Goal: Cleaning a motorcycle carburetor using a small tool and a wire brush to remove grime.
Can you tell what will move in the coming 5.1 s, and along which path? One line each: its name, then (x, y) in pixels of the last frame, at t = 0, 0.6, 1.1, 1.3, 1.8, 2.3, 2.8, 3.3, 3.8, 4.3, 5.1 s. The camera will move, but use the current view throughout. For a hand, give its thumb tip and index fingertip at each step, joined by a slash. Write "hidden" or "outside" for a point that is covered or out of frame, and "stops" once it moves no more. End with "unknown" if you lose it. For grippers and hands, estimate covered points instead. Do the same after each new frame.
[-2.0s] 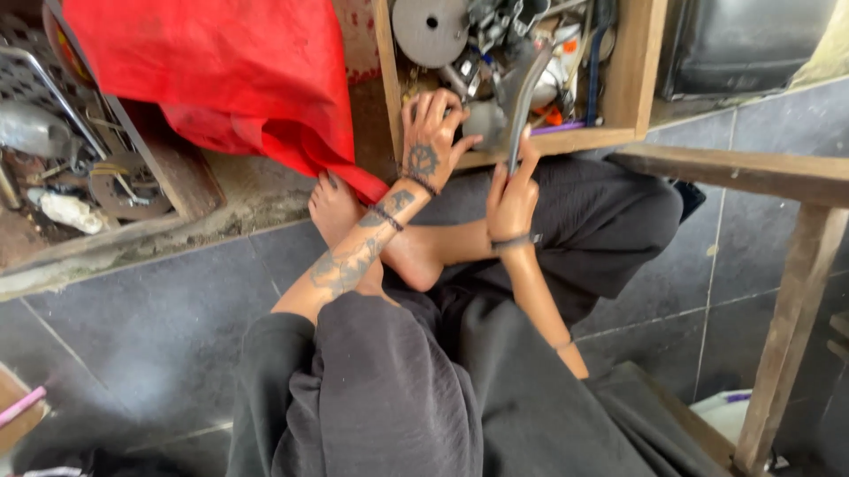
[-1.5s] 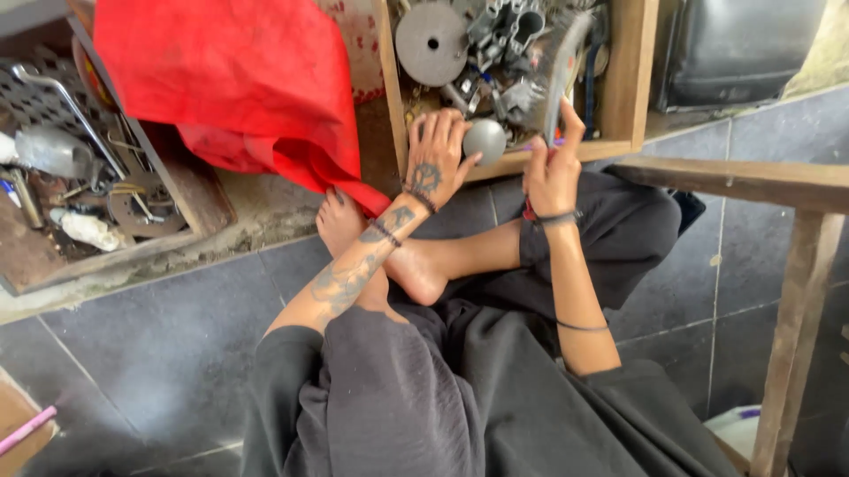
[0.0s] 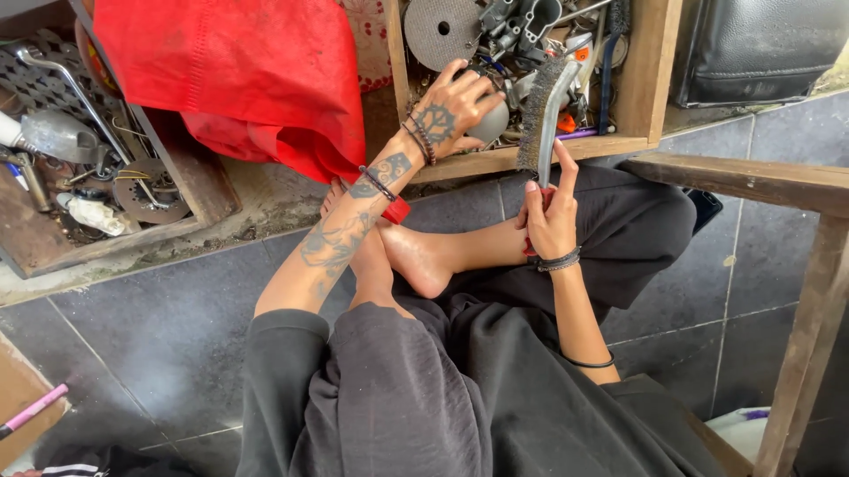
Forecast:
wire brush with red handle: (547, 139) (519, 131) (517, 73) (503, 140) (508, 120) (511, 153) (515, 118) (520, 136) (519, 96) (529, 62) (510, 94)
gray metal piston: (488, 121) (489, 130) (490, 130) (486, 130) (489, 132) (491, 128) (505, 137) stops
left hand: (480, 141)/(500, 94) (488, 144)/(490, 105) (492, 143)/(484, 110) (493, 145)/(483, 115) (491, 148)/(483, 117) (489, 142)/(483, 109) (409, 66)/(428, 53) (528, 90)/(554, 60) (527, 54)/(532, 37) (532, 29)/outside (537, 54)/(530, 19)
right hand: (534, 187)/(559, 142) (517, 182)/(533, 142) (515, 128)/(524, 80) (507, 187)/(510, 144) (512, 169)/(514, 122) (517, 204)/(523, 161) (534, 158)/(542, 126) (516, 195)/(540, 145) (518, 161)/(528, 117) (529, 142)/(537, 92) (511, 165)/(518, 117)

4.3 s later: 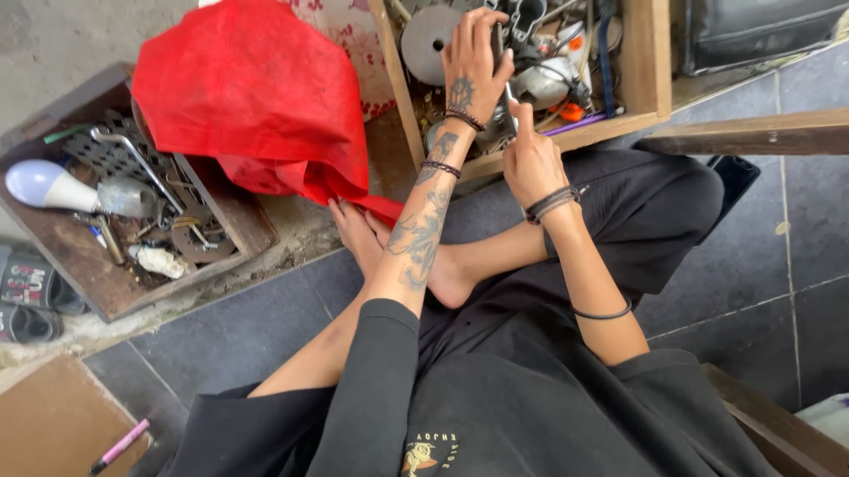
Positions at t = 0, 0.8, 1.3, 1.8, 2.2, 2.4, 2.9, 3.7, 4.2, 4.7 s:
wire brush with red handle: (505, 80) (495, 110) (495, 128) (489, 186) (508, 147) (510, 196) (599, 199) (606, 194) (826, 204) outside
gray metal piston: (494, 127) (494, 127) (494, 127) (494, 127) (494, 127) (494, 127) (494, 141) (478, 96) (468, 27) hidden
left hand: (505, 51)/(506, 19) (512, 71)/(500, 43) (509, 90)/(496, 59) (497, 149)/(482, 126) (525, 120)/(512, 90) (525, 172)/(514, 138) (462, 165)/(503, 135) (475, 117)/(437, 43) (490, 66)/outside (542, 174)/(534, 108)
right hand: (520, 148)/(516, 103) (508, 172)/(504, 128) (512, 188)/(508, 144) (507, 236)/(497, 202) (519, 209)/(515, 171) (520, 248)/(519, 213) (595, 232)/(615, 200) (597, 228)/(621, 192) (790, 235)/outside outside

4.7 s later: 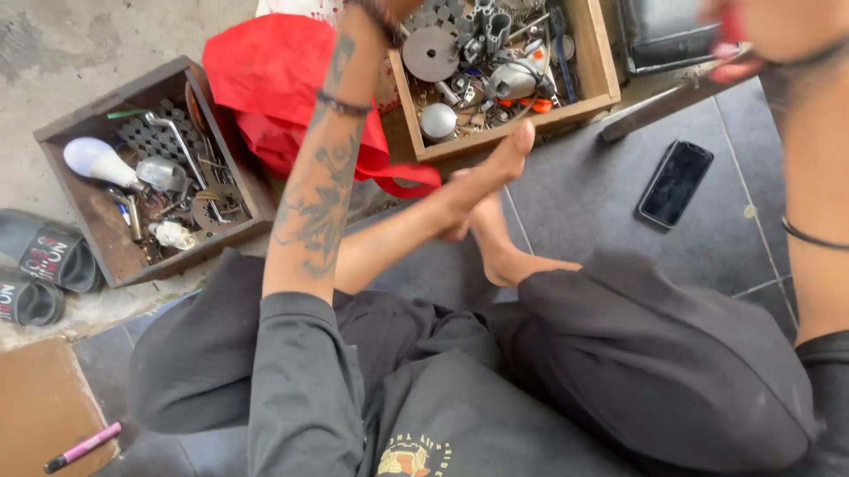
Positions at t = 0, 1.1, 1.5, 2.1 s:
wire brush with red handle: (730, 33) (563, 42) (575, 61) (593, 18)
red fabric bag: (281, 90) (281, 90) (281, 90) (323, 73)
left hand: (524, 122)/(518, 97) (469, 135)/(481, 68) (452, 118)/(454, 89) (370, 149)/(337, 91)
right hand: (747, 12)/(730, 20) (584, 65)/(581, 45) (598, 85)/(594, 66) (604, 34)/(592, 22)

